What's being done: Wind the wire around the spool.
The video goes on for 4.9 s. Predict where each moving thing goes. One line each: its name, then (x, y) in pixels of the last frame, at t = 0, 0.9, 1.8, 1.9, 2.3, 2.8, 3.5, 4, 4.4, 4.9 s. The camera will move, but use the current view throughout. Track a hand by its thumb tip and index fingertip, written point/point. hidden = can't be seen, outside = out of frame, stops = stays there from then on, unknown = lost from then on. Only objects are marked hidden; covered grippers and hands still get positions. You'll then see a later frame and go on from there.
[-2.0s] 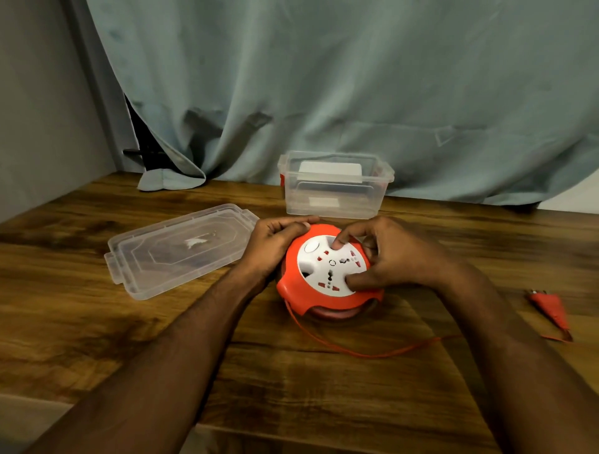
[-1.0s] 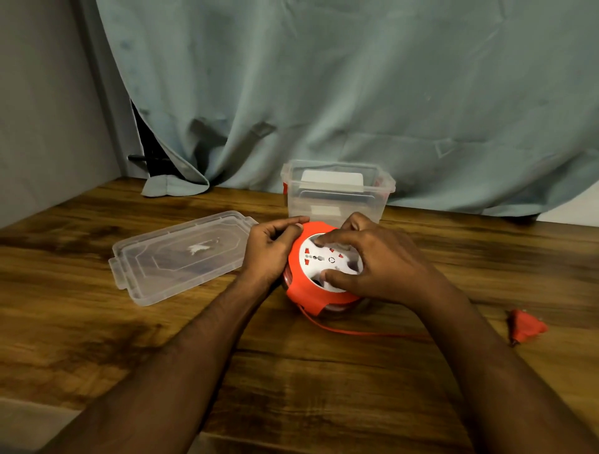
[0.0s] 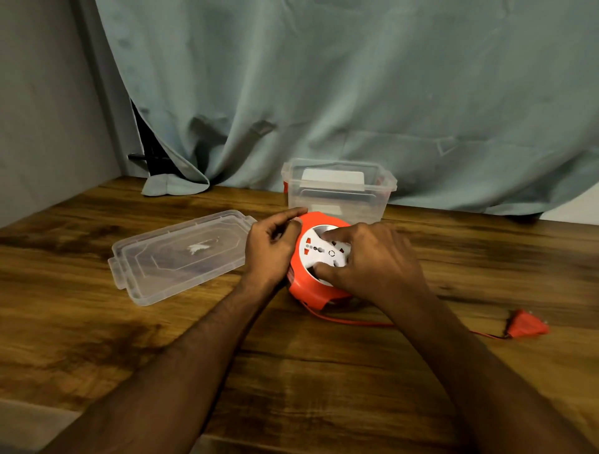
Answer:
orange and white extension cord spool: (330, 258) (337, 269) (336, 270) (335, 267) (329, 258) (331, 265) (332, 267) (325, 258) (333, 274) (327, 281)
left hand: (296, 219)/(305, 208) (314, 231)/(318, 241) (309, 230)/(319, 234) (307, 229)/(316, 232) (298, 226)/(307, 226) (303, 228)/(309, 227) (303, 230)/(312, 231) (294, 225)/(302, 221) (308, 236)/(319, 231) (313, 240)/(322, 234)
right hand: (312, 263)/(320, 224) (332, 267)/(314, 243) (323, 281)/(316, 244) (314, 271)/(323, 240) (318, 249)/(319, 219) (350, 271)/(302, 264) (317, 279)/(311, 240) (339, 257)/(308, 228) (351, 277)/(316, 222) (338, 299)/(324, 236)

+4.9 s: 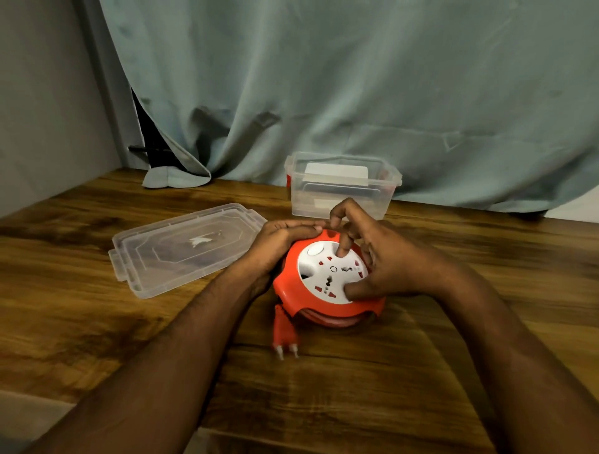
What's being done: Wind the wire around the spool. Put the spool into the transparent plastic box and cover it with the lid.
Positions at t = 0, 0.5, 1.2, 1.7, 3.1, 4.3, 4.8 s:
orange and white extension cord spool: (331, 275) (331, 268) (329, 275) (331, 268) (350, 318) stops
transparent plastic box with red latches: (342, 186) (342, 186) (342, 186) (342, 186) (343, 186) (342, 231) (340, 233)
left hand: (318, 234)/(327, 228) (314, 229)/(318, 229) (314, 235)/(316, 226) (307, 231)/(312, 231) (308, 218)/(304, 191) (280, 288)/(277, 243) (296, 297)/(284, 285)
right hand: (344, 294)/(331, 229) (338, 286)/(309, 243) (317, 285)/(311, 249) (317, 279)/(315, 245) (372, 220)/(395, 192) (403, 266)/(408, 248) (399, 285)/(401, 291)

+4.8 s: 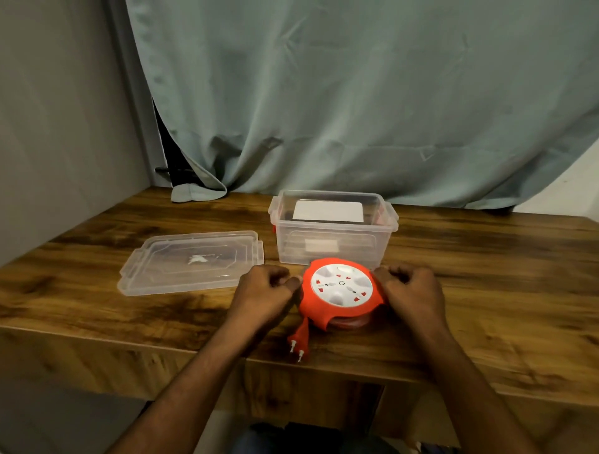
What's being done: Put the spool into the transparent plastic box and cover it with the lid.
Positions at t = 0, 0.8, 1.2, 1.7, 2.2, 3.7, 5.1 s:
orange and white extension cord spool: (342, 291) (361, 220) (342, 167) (329, 207) (334, 225) stops
transparent plastic lid: (193, 262) (193, 262) (193, 262) (193, 262) (193, 262) (190, 243) (320, 207)
left hand: (301, 275)/(292, 269) (263, 218)/(263, 201) (298, 235)/(277, 201) (306, 238)/(274, 205) (307, 242)/(275, 208) (233, 255)/(236, 231) (270, 205)/(274, 215)
right hand: (379, 265)/(381, 270) (396, 219)/(389, 229) (371, 163)/(374, 171) (352, 205)/(361, 210) (354, 217)/(365, 212) (387, 216)/(391, 212) (397, 210)/(385, 208)

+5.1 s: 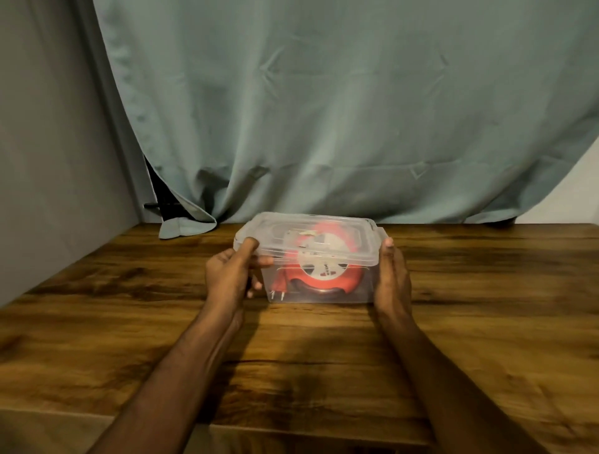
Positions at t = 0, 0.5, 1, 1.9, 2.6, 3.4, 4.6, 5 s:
transparent plastic lid: (311, 237) (317, 235) (320, 237) stops
left hand: (254, 242)/(259, 251) (257, 222)/(254, 241) (265, 235)/(268, 223) (264, 233)/(269, 227) (292, 227)/(288, 212) (292, 228)/(287, 213) (266, 240)/(271, 243) (265, 234)/(259, 232)
right hand: (391, 239)/(379, 234) (392, 240)/(386, 234) (383, 242)/(380, 236) (367, 220)/(373, 226) (368, 220)/(363, 216) (379, 226)/(396, 227) (322, 233)/(324, 225) (325, 231)/(327, 223)

